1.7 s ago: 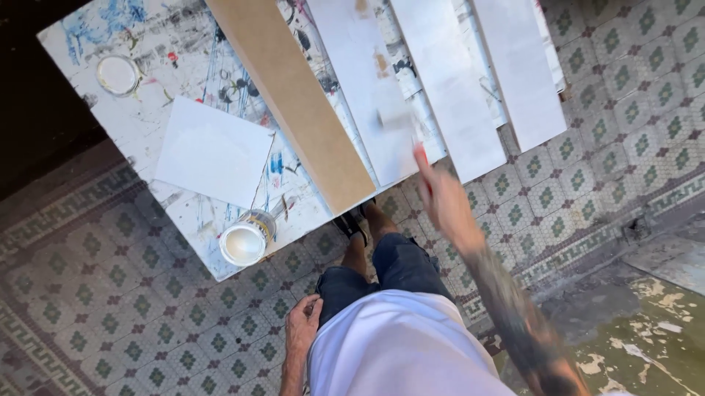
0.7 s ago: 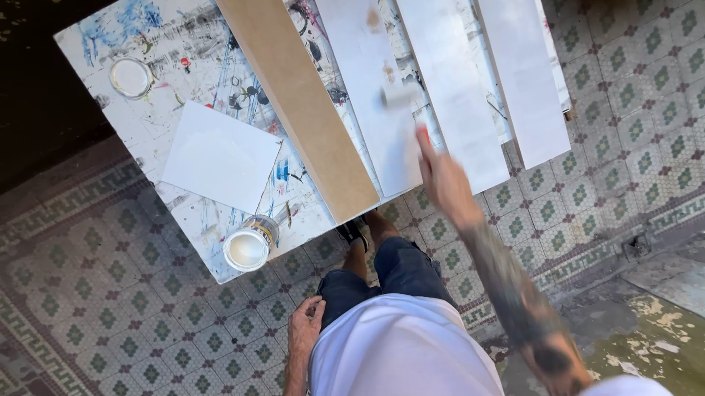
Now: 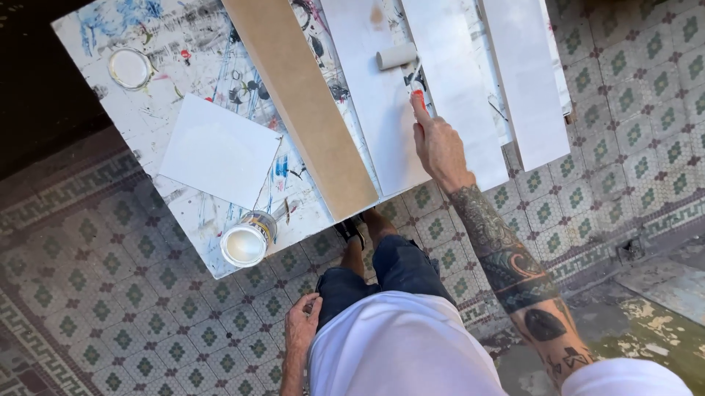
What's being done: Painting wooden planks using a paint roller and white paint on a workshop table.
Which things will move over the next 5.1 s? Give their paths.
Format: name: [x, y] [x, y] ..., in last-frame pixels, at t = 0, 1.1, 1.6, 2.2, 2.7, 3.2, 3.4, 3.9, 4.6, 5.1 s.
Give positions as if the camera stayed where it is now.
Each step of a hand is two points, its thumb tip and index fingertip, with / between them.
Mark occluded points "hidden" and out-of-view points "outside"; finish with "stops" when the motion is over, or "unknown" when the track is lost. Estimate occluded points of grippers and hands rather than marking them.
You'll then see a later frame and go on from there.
small paint roller with red handle: [413, 81] [407, 107] [405, 112] [372, 12] outside outside outside [377, 27] outside outside
left hand: [319, 299]/[320, 297] [324, 286]/[326, 285] [321, 283]/[323, 282] [322, 284]/[322, 283] [323, 283]/[324, 283] [325, 280]/[327, 281] [326, 282]/[328, 282] [324, 276]/[326, 281] [324, 287]/[324, 289] [322, 285]/[323, 286]
right hand: [417, 124]/[415, 94] [418, 150]/[413, 120] [415, 158]/[412, 122] [384, 66]/[377, 20] outside [371, 32]/outside outside [409, 62]/[404, 38] outside outside

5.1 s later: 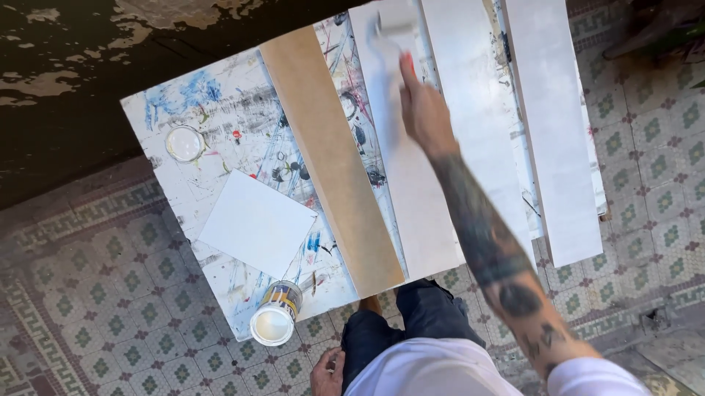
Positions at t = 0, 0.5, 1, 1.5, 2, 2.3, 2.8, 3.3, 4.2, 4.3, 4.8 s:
small paint roller with red handle: [401, 49] [420, 137] [425, 168] [387, 22] [403, 133] [384, 61] [405, 180] [387, 121] [450, 305] [447, 286] [413, 110]
left hand: [341, 351]/[342, 351] [343, 347]/[344, 348] [343, 348]/[343, 347] [345, 352]/[347, 353] [347, 348]/[346, 346] [343, 356]/[343, 355] [333, 356]/[334, 356] [328, 377]/[329, 374] [326, 371]/[325, 367] [327, 370]/[326, 366] [339, 366]/[338, 361]
right hand: [406, 87]/[404, 54] [428, 176]/[426, 143] [435, 212]/[433, 175] [396, 57]/[390, 32] [415, 173]/[409, 135] [393, 101]/[388, 67] [412, 221]/[411, 188] [395, 159]/[391, 129] [453, 345]/[452, 316] [450, 324]/[451, 294] [421, 145]/[413, 118]

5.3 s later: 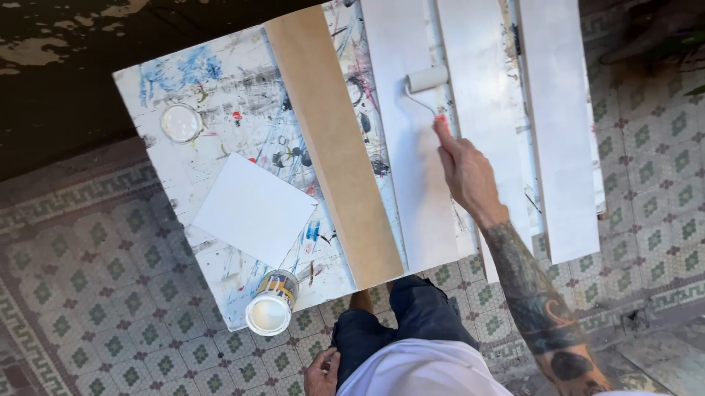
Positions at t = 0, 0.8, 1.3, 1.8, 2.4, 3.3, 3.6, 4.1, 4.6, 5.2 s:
small paint roller with red handle: [434, 110] [420, 20] [447, 214] [490, 323] [435, 303] [424, 205] [441, 299] [428, 224] [422, 204] [417, 111]
left hand: [337, 352]/[337, 350] [335, 358]/[335, 357] [329, 355]/[328, 351] [328, 361]/[327, 356] [319, 372]/[318, 366] [321, 369]/[320, 363] [320, 368]/[320, 361] [322, 367]/[322, 362] [324, 362]/[323, 357] [323, 354]/[293, 341]
right hand: [441, 148]/[438, 120] [423, 44]/[415, 25] [446, 253]/[452, 224] [494, 373]/[504, 343] [435, 344]/[438, 318] [424, 246]/[429, 215] [442, 345]/[444, 310] [427, 267]/[432, 233] [421, 249]/[426, 215] [423, 155]/[425, 118]

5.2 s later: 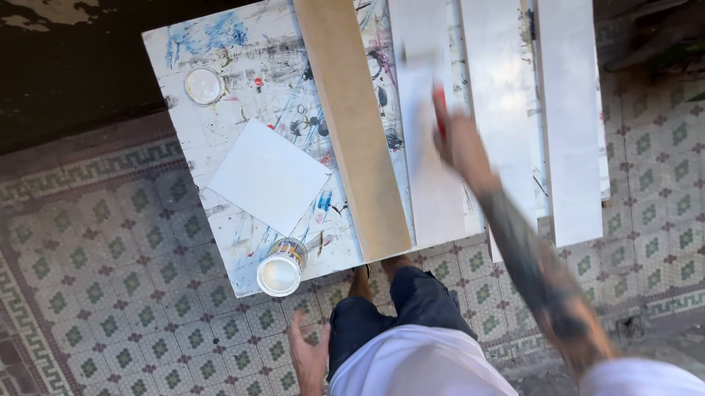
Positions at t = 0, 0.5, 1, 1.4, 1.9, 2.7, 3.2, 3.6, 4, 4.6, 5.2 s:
small paint roller with red handle: [434, 79] [457, 194] [460, 71] [473, 244] [458, 60] [473, 267] [463, 244] [440, 239] [442, 232] [441, 207] [440, 210]
open can of white paint: [281, 268] [281, 268] [283, 268] [280, 267] [283, 268] [275, 272] [292, 184] [302, 130] [297, 79] [293, 68] [298, 76]
left hand: [326, 323]/[296, 310] [311, 285]/[265, 279] [310, 276]/[263, 271] [307, 273]/[267, 265] [308, 270]/[264, 266] [300, 272]/[254, 255] [307, 200]/[273, 165] [303, 156]/[286, 109] [298, 109]/[280, 59] [295, 103]/[278, 46] [300, 109]/[283, 55]
right hand: [437, 124]/[441, 87] [454, 239]/[463, 204] [464, 114]/[455, 89] [472, 291]/[475, 256] [460, 65]/[450, 43] [472, 317]/[476, 285] [464, 295]/[472, 261] [432, 287]/[448, 259] [430, 281]/[449, 251] [433, 255]/[449, 225] [432, 259]/[450, 229]

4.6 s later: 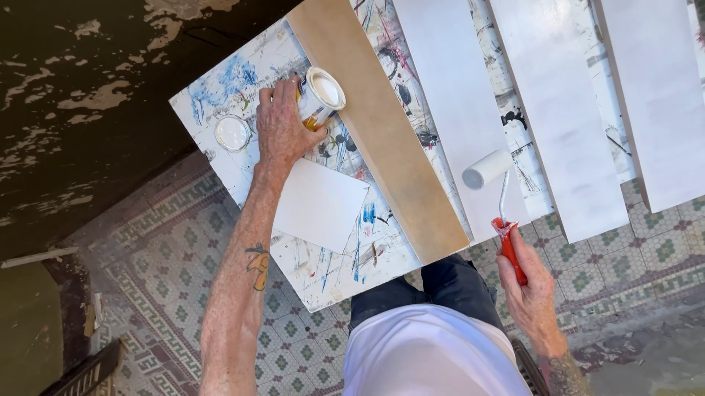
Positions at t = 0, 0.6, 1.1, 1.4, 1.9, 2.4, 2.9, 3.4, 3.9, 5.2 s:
small paint roller with red handle: [502, 209] [502, 211] [505, 212] [505, 212] [509, 210] [513, 211] [507, 215] [469, 208] [444, 202] [448, 213]
open can of white paint: [316, 98] [322, 104] [324, 107] [331, 119] [347, 144] [361, 169] [374, 194] [384, 213] [385, 214] [388, 221]
left hand: [326, 129]/[296, 80] [332, 134]/[303, 88] [333, 135]/[305, 89] [335, 149]/[311, 99] [344, 175]/[331, 127] [359, 197]/[345, 152] [375, 224]/[359, 180] [387, 234]/[368, 197] [389, 234]/[367, 196] [394, 240]/[367, 208]
right hand: [503, 262]/[516, 228] [502, 265]/[517, 232] [505, 267]/[519, 234] [506, 265]/[521, 233] [516, 261]/[524, 231] [519, 262]/[527, 232] [520, 259]/[523, 228] [502, 239]/[487, 219] [478, 222]/[460, 204] [489, 248]/[464, 217]

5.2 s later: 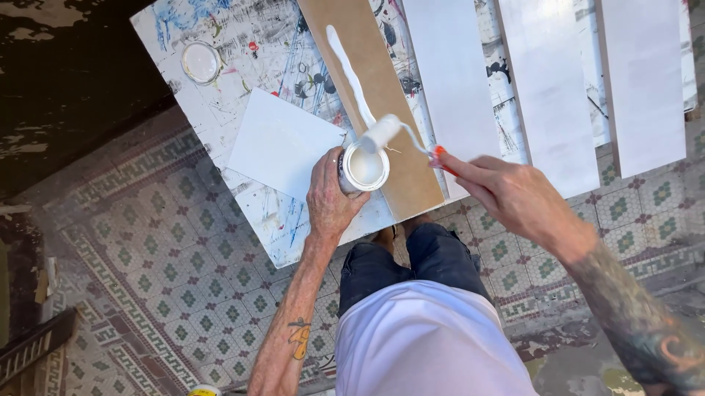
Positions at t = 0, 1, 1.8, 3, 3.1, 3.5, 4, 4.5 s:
small paint roller with red handle: [421, 147] [424, 184] [404, 182] [345, 8] outside outside [346, 24] [385, 130]
open can of white paint: [361, 169] [355, 175] [275, 245] [276, 232] stops
left hand: [366, 190]/[339, 151] [371, 189]/[333, 160] [305, 241]/[252, 248] [306, 221]/[252, 230] [304, 225]/[255, 231] [312, 257]/[276, 260] [362, 265]/[354, 257] [357, 281]/[352, 272]
right hand: [460, 185]/[437, 152] [462, 227]/[439, 188] [414, 232]/[405, 196] [361, 59]/[347, 24] [356, 45]/[351, 7] [345, 0]/outside [360, 67]/[352, 34] [391, 178]/[384, 144]

